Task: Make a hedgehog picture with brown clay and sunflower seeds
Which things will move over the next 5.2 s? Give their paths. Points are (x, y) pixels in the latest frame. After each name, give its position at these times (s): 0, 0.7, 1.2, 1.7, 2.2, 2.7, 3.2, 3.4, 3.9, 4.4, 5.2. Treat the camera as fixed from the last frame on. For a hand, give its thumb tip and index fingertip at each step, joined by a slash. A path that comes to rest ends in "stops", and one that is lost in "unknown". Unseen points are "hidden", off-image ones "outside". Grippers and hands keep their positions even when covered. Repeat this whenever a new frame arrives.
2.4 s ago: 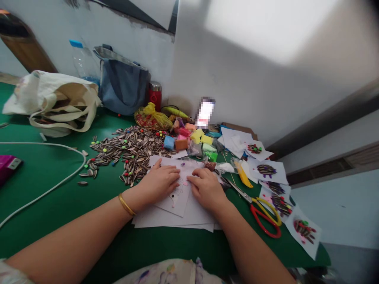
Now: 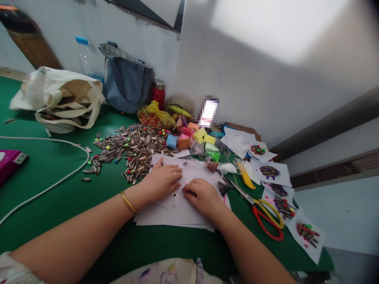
left hand: (180, 184)/(183, 180) (179, 185)/(183, 180) (178, 184)/(184, 184) (176, 193)/(182, 195) (177, 191)/(181, 196) (175, 192)/(181, 194) (177, 195)/(181, 196) stops
right hand: (186, 194)/(183, 192) (191, 197)/(184, 190) (189, 198)/(183, 191) stops

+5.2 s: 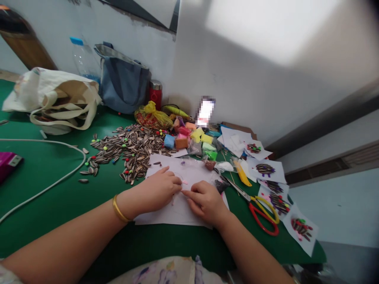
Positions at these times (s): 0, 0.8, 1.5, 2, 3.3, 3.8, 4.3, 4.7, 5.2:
small paper card with hedgehog drawing: (177, 195) (177, 195) (177, 195) (177, 195) (175, 189) (172, 183) (175, 177) (177, 177) (177, 180)
left hand: (175, 194)/(182, 194) (174, 191)/(182, 190) (176, 192)/(185, 192) (178, 192)/(183, 193) (169, 175)/(183, 172) (162, 159)/(171, 157) (168, 171)/(177, 171) (170, 176)/(177, 177) (171, 177)/(177, 177)
right hand: (189, 199)/(182, 193) (188, 200)/(181, 191) (187, 202)/(180, 196) (192, 193)/(186, 185) (192, 192)/(187, 175) (190, 191)/(187, 188) (190, 191)/(185, 185) (190, 192)/(183, 183) (187, 195)/(181, 189)

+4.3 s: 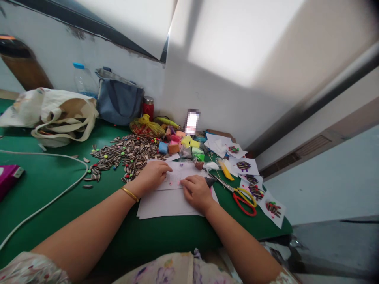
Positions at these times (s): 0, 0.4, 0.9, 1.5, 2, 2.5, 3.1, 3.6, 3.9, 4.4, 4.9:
small paper card with hedgehog drawing: (172, 177) (173, 177) (173, 179) (176, 180) (176, 181) (179, 179) (176, 176) (182, 177) (180, 179) (177, 179) (176, 182)
small plastic bag of brown clay: (199, 165) (199, 165) (199, 165) (199, 165) (199, 165) (198, 164) (217, 154) (199, 159) (183, 170) stops
left hand: (165, 173)/(172, 172) (167, 177)/(173, 177) (167, 177)/(173, 178) (172, 185)/(175, 175) (171, 186)/(175, 176) (174, 188)/(178, 173) (170, 171)/(172, 168) (174, 176)/(178, 172) (174, 177)/(179, 173) (169, 161)/(168, 156) (168, 170)/(172, 169)
right hand: (184, 187)/(180, 184) (185, 188)/(179, 182) (183, 191)/(177, 187) (186, 184)/(181, 178) (177, 186)/(181, 183) (199, 167)/(198, 162) (217, 155)/(216, 151) (202, 161)/(198, 157) (186, 171)/(182, 167) (188, 171)/(186, 170) (187, 171)/(184, 173)

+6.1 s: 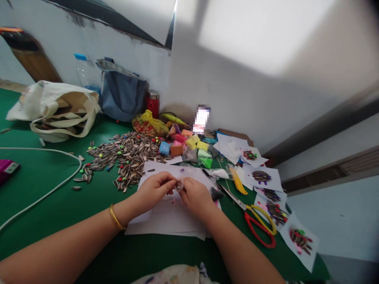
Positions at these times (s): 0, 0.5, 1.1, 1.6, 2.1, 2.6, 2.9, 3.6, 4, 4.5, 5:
left hand: (176, 182)/(176, 186) (179, 185)/(177, 182) (176, 187)/(181, 184) (177, 187)/(178, 177) (175, 187)/(176, 186) (176, 190)/(176, 185) (174, 185)/(174, 184) (174, 187)/(175, 184) (175, 185)/(172, 187) (174, 181)/(174, 184) (174, 185)/(178, 182)
right hand: (180, 189)/(178, 188) (183, 186)/(180, 191) (174, 201)/(173, 188) (181, 186)/(184, 196) (181, 187)/(180, 197) (180, 187)/(182, 200) (178, 192)/(178, 186) (178, 190)/(177, 194) (180, 191)/(181, 190) (179, 187)/(181, 191) (179, 187)/(180, 190)

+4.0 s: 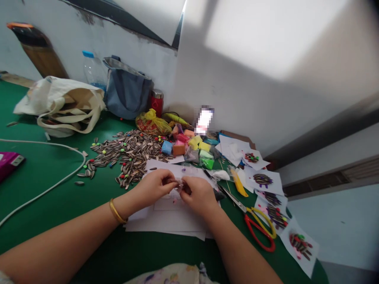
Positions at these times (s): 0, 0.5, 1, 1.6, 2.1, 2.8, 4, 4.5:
small plastic bag of brown clay: (181, 185) (182, 182) (182, 183) (180, 184) (181, 182) (181, 182) (184, 182) (182, 178)
left hand: (177, 184)/(174, 186) (176, 180)/(176, 183) (176, 184)/(180, 181) (175, 179)/(178, 178) (175, 178)/(181, 170) (175, 176)/(177, 171) (179, 188)/(184, 182) (176, 183)/(174, 189)
right hand: (181, 190)/(183, 189) (181, 186)/(182, 190) (181, 187)/(181, 189) (179, 188)/(181, 191) (180, 187)/(181, 188) (179, 188)/(176, 179) (179, 187)/(178, 174) (184, 183)/(182, 185)

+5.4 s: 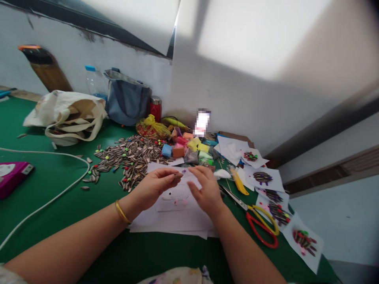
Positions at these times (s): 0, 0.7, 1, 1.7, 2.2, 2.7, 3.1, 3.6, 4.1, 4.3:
piece of brown clay: (176, 178) (182, 174) (185, 179) (178, 182) stops
left hand: (176, 176)/(178, 173) (186, 177)/(181, 177) (184, 182)/(181, 172) (177, 175)/(179, 176) (178, 178)/(176, 178) (180, 184)/(183, 175) (182, 184)/(180, 183) (180, 184)/(183, 181) (180, 187)/(183, 181) (179, 183)/(183, 182)
right hand: (189, 180)/(188, 168) (182, 178)/(185, 174) (189, 172)/(188, 174) (179, 190)/(178, 177) (185, 181)/(178, 183) (182, 182)/(177, 185) (178, 187)/(179, 188) (183, 185)/(180, 179) (181, 186)/(177, 186) (184, 181)/(179, 182)

